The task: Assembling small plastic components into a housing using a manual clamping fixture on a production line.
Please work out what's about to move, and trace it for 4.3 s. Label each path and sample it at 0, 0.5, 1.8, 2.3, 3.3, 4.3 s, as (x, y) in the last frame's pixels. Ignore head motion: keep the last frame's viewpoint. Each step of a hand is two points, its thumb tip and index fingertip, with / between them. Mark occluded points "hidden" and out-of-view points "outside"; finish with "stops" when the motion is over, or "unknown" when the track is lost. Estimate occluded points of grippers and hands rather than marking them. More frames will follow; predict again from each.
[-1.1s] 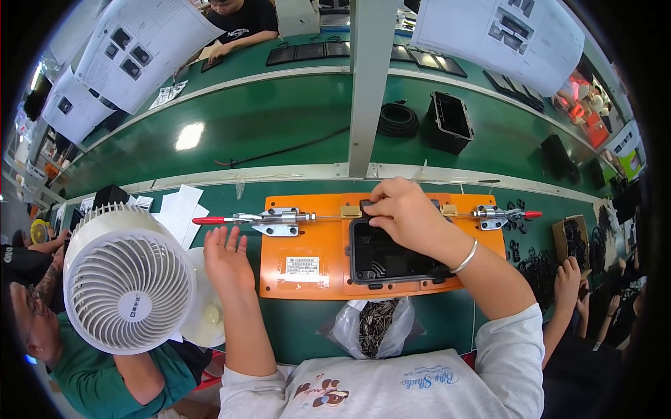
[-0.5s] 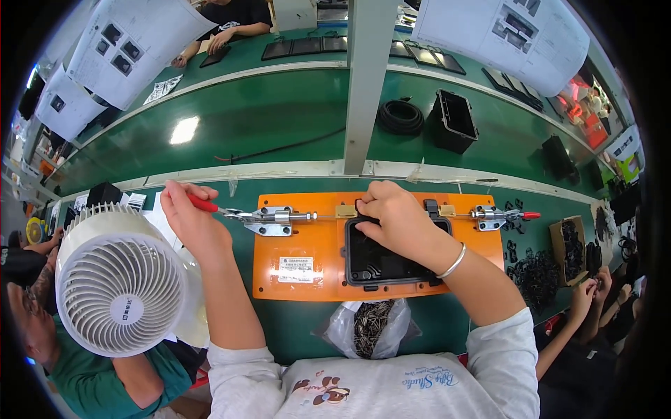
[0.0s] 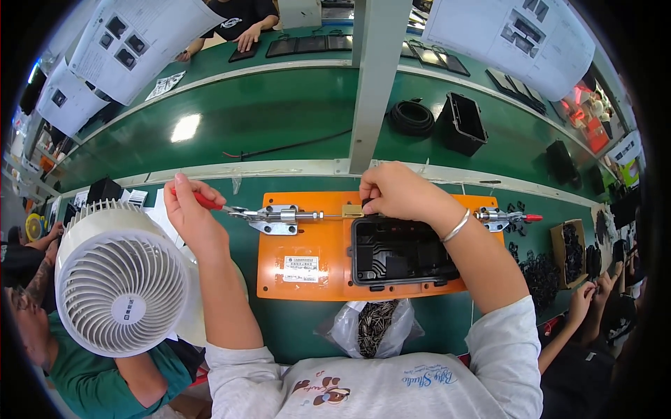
red-handled toggle clamp lever: (207, 201) (209, 200) (301, 200) (215, 188) (306, 202) (206, 216)
left hand: (176, 175)/(192, 184) (174, 169)/(190, 188) (313, 185)/(300, 203) (222, 166)/(228, 189) (323, 190)/(312, 202) (356, 259)/(333, 250)
right hand: (368, 211)/(369, 198) (366, 210)/(370, 198) (367, 216)/(367, 186) (374, 211)/(378, 206) (370, 209)/(378, 204) (454, 240)/(472, 229)

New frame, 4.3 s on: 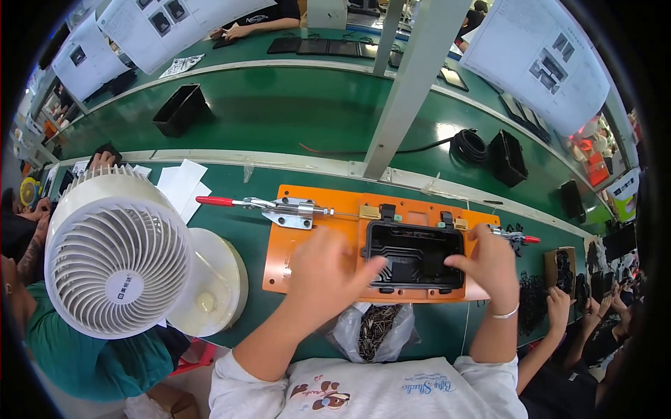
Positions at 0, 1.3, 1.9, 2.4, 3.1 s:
black plastic housing: (414, 256) (436, 235) (459, 130) stops
black plastic housing: (507, 158) (507, 158) (507, 158) (513, 169) (404, 222)
left hand: (368, 262)/(345, 251) (375, 227)/(356, 230) (384, 250)/(376, 252) (384, 244)/(376, 246) (400, 265)/(376, 205)
right hand: (459, 254)/(476, 245) (483, 260)/(508, 276) (491, 156)/(509, 153) (515, 178)/(522, 176) (409, 324)/(413, 301)

